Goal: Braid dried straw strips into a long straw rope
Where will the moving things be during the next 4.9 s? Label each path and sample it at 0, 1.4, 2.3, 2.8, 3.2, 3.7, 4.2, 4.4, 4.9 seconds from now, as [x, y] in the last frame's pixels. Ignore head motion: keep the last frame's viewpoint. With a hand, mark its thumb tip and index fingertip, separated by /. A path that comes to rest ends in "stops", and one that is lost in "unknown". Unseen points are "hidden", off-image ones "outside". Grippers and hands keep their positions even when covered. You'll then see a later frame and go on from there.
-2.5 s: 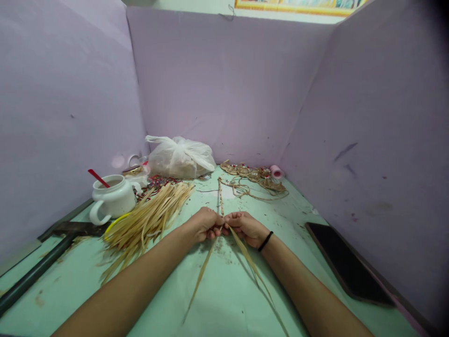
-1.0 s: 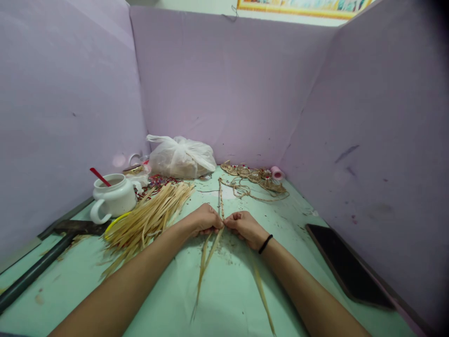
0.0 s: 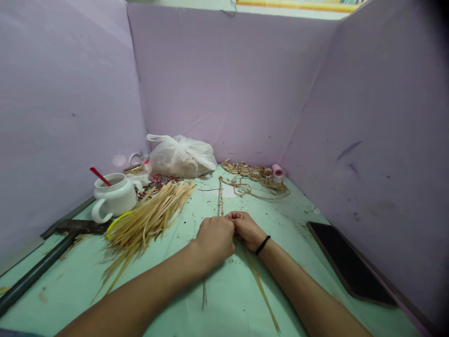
dried straw strip: hidden hidden hidden hidden hidden hidden hidden [156, 212] [185, 226]

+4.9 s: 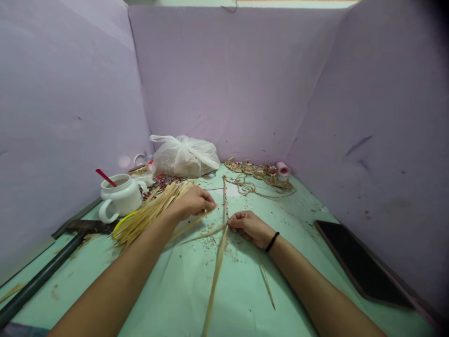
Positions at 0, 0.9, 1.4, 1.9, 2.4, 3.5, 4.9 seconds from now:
dried straw strip: [189, 226] [197, 242] [197, 247] [244, 278] [268, 279] [269, 276] hidden
left hand: [214, 207]/[212, 209] [224, 224]/[224, 227] [226, 225]/[223, 225] [227, 224]/[226, 225] [229, 226]/[228, 228] [229, 226]/[222, 224] [227, 227]/[223, 226]

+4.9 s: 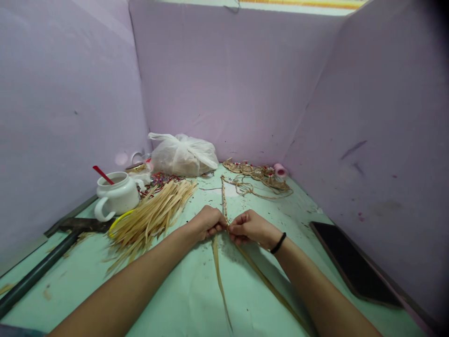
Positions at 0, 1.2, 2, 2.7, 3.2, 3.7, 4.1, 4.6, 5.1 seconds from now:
right hand: [230, 232]/[232, 237] [227, 237]/[228, 245] [230, 225]/[227, 227] [228, 227]/[231, 230] [228, 223]/[232, 224] [228, 225]/[230, 224] [231, 226]/[230, 226] [233, 235]/[231, 241] [230, 225]/[231, 228]

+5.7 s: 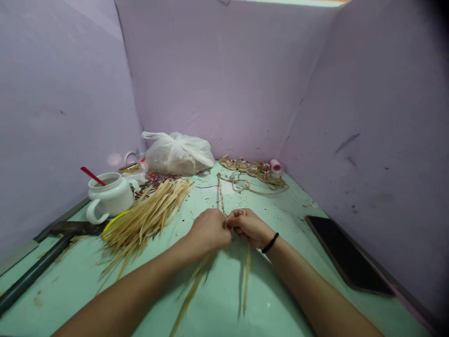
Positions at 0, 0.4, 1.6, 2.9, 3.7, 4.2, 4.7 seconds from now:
braided straw rope: [222, 206] [222, 207] [222, 210] [221, 210] [221, 213] [220, 214] [227, 241]
left hand: [225, 234]/[224, 237] [226, 220]/[224, 226] [224, 230]/[220, 231] [225, 249]/[226, 246] [223, 232]/[222, 238] [225, 237]/[223, 236] [231, 219]/[233, 221]
right hand: [228, 226]/[228, 225] [225, 223]/[228, 224] [227, 239]/[228, 244] [228, 232]/[228, 232] [226, 233]/[228, 232] [236, 218]/[239, 218] [166, 196]/[165, 197]

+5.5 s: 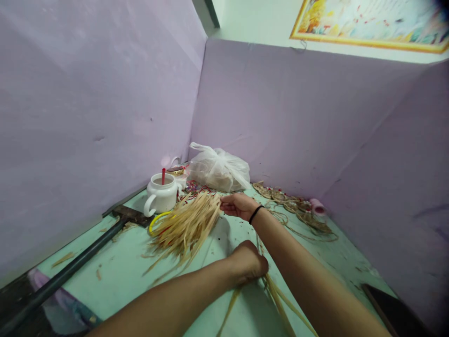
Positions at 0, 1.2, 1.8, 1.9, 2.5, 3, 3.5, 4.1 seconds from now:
braided straw rope: [260, 249] [270, 245] [269, 244] [270, 244] [274, 243] [267, 243] [270, 243] [266, 244]
dried straw strip: [209, 230] outside outside outside [263, 312] [252, 321] hidden hidden
left hand: [266, 273]/[266, 268] [275, 267]/[268, 269] [271, 266]/[266, 270] [272, 265]/[266, 269] [280, 266]/[273, 272] [266, 274]/[261, 280] [280, 274]/[271, 282] [264, 272]/[265, 277]
right hand: [220, 200]/[219, 202] [279, 269]/[278, 274] [276, 268]/[277, 272] [277, 267]/[276, 271] [273, 264]/[278, 270] [269, 271]/[273, 273] [270, 271]/[271, 273] [268, 272]/[265, 272]

